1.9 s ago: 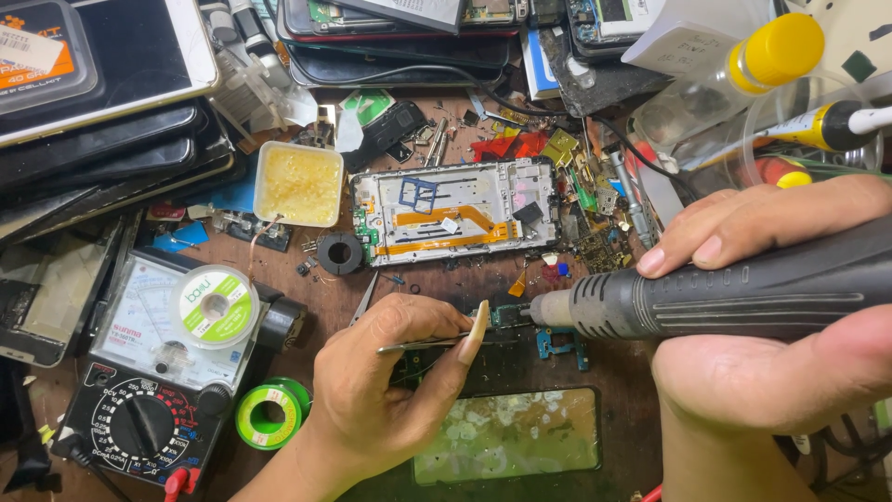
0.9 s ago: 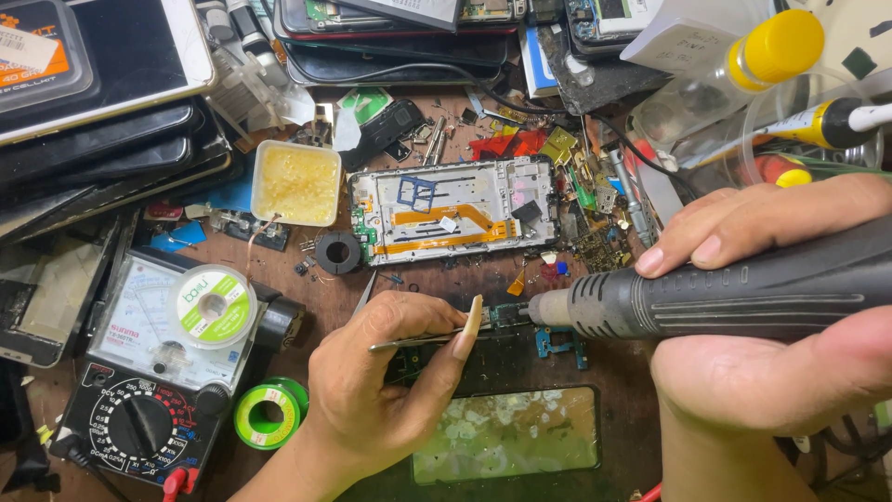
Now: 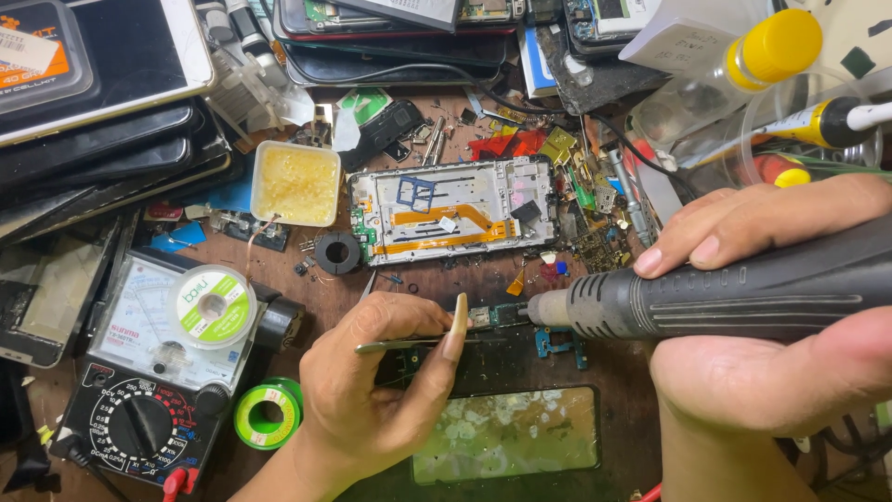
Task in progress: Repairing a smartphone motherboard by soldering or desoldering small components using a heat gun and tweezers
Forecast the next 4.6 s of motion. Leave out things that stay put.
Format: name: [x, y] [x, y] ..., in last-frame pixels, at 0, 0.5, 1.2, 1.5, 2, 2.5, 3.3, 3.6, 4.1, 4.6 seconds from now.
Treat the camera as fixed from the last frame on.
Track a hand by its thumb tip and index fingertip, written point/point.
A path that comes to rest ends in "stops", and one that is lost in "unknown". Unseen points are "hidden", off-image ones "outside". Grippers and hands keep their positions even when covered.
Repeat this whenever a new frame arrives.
dark gray heat gun: [739, 293] [738, 294] [751, 313] [720, 317] [727, 297] [714, 294] [700, 295] stops
thin metal tweezers: [415, 342] [415, 342] [418, 363] [397, 457] [88, 303] [151, 241] [155, 243] [163, 242] stops
left hand: [448, 337]/[435, 328] [450, 338]/[434, 328] [453, 356]/[436, 351] [416, 463]/[388, 460] [129, 284]/[81, 282] [182, 223]/[151, 234] [186, 224]/[151, 247] [192, 225]/[162, 244] stops
right hand: [890, 332]/[734, 258] [885, 336]/[734, 260] outside/[777, 238] outside/[730, 266] outside/[751, 254] [877, 317]/[749, 250] [843, 328]/[735, 250] stops

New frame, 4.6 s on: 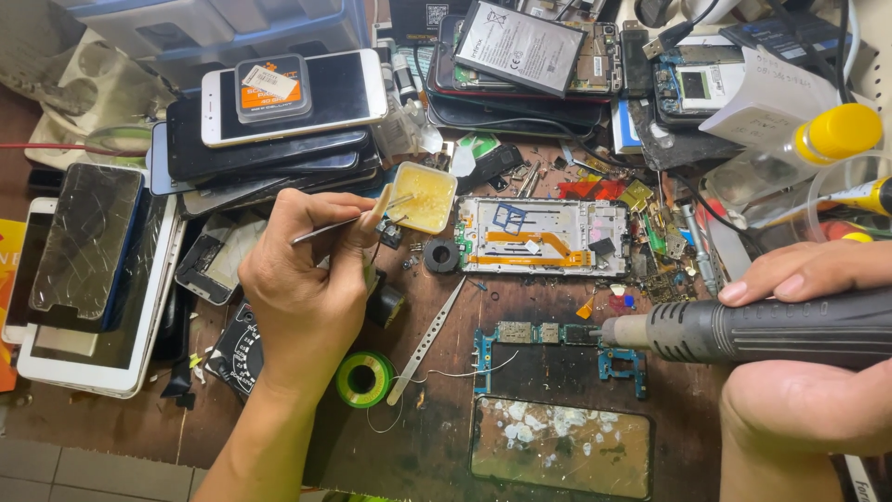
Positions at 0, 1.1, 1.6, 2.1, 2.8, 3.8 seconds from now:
dark gray heat gun: [771, 330] [774, 328] [779, 324] [839, 330] outside outside
thin metal tweezers: [351, 220] [358, 220] [356, 220] [378, 288] [513, 372] [545, 383]
left hand: [373, 212]/[355, 223] [381, 211]/[362, 222] [377, 210]/[355, 220] [424, 274]/[389, 280] [520, 370]/[515, 374] [559, 385]/[546, 382]
right hand: outside/[802, 298] outside/[807, 297] outside/[811, 294] outside/[860, 298] outside outside

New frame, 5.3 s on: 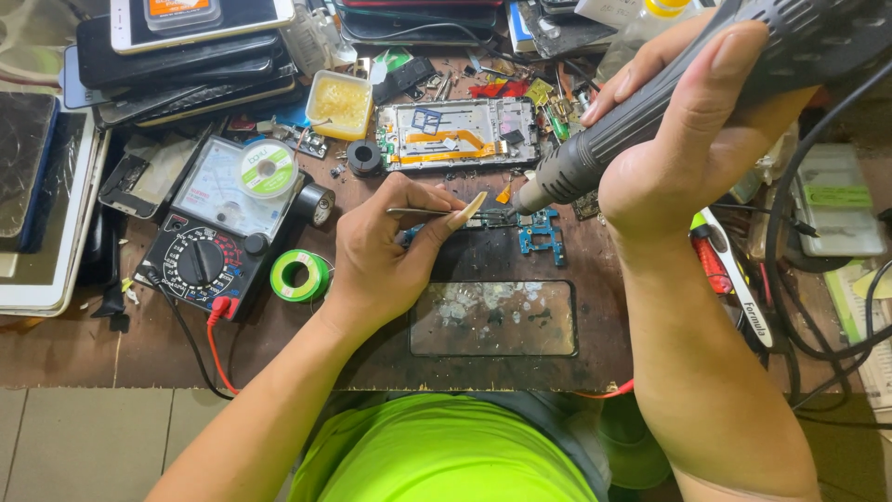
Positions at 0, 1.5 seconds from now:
dark gray heat gun: [676, 100] [648, 99]
right hand: [731, 42]/[742, 18] [688, 47]/[708, 25]

